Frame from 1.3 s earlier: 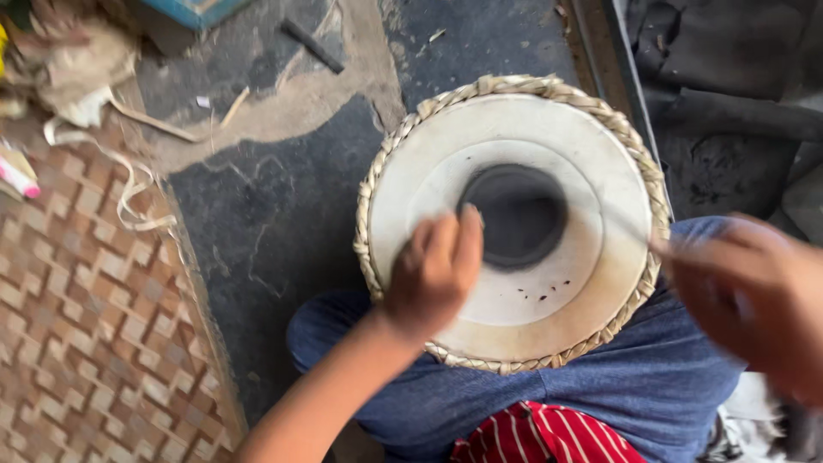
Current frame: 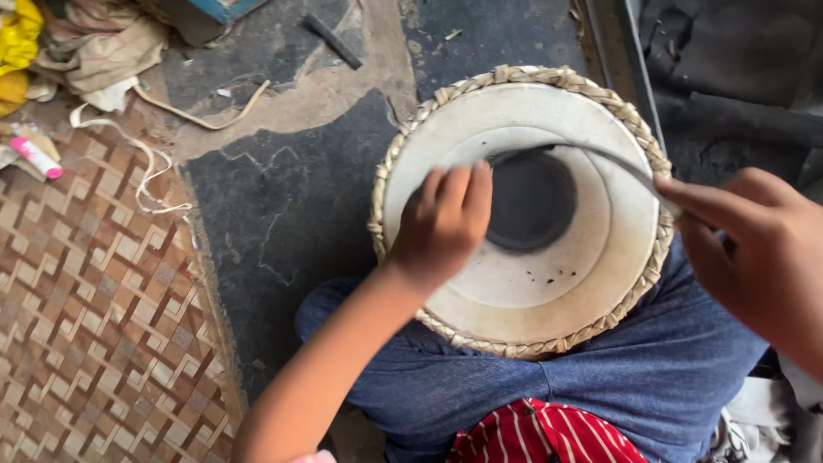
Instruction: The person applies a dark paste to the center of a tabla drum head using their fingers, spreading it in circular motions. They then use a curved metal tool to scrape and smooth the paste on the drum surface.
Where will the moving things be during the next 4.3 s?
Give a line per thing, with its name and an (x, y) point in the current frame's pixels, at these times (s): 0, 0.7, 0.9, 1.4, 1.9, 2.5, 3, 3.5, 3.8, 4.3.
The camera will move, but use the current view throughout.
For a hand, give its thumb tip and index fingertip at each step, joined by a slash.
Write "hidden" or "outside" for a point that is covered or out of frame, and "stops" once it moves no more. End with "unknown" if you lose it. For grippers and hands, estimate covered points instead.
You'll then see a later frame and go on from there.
curved metal scraper: (572, 144) (591, 283) (592, 287) (565, 158) (569, 161) (604, 308) (788, 230) outside outside outside
lump of dark paste: (525, 152) (543, 250) (549, 278) (519, 166) (521, 167) (570, 306) (632, 304) (671, 320) (717, 311) outside
left hand: (469, 199)/(475, 177) (491, 290)/(505, 255) (486, 319)/(497, 294) (466, 205)/(467, 187) (476, 208)/(474, 188) (515, 343)/(520, 326) (605, 356)/(597, 353) (637, 387)/(642, 375) (635, 410)/(649, 396) (646, 377)/(649, 366)
right hand: (694, 248)/(681, 219) (678, 350)/(668, 309) (713, 386)/(703, 343) (669, 238)/(658, 214) (676, 246)/(666, 220) (793, 363)/(804, 342) (613, 362)/(608, 354) (660, 342)/(670, 351) (700, 329)/(697, 323) (801, 320)/(802, 321)

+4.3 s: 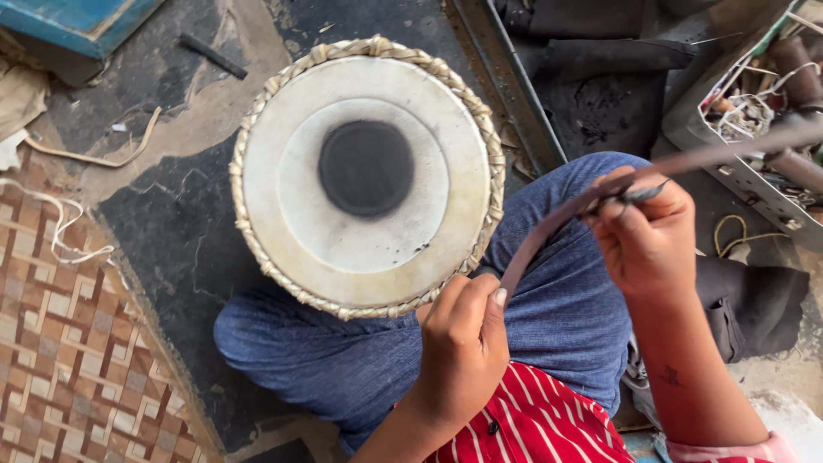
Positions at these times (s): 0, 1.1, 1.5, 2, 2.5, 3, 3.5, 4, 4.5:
tabla drum: (368, 177) (368, 177) (368, 177) (368, 177) (368, 177) (368, 177) (337, 175) (378, 177) (380, 147)
curved metal scraper: (630, 180) (435, 125) (502, 104) (609, 19) (610, 60) (578, 104) stops
black cloth sheet: (602, 93) (602, 93) (594, 34) (587, 79) (605, 106) stops
left hand: (495, 293)/(494, 282) (429, 238)/(425, 232) (474, 233)/(469, 228) (562, 128)/(559, 130) (586, 105)/(573, 115) (559, 306)/(547, 295) (261, 199)/(202, 164) (279, 135)/(242, 102) (278, 84)/(250, 43)
right hand: (612, 206)/(613, 206) (605, 55)/(626, 65) (629, 42)/(622, 7) (624, 92)/(615, 70) (672, 184)/(674, 163) (614, 146)/(619, 162) (631, 133)/(627, 141) (575, 184)/(575, 181) (396, 246)/(438, 181)

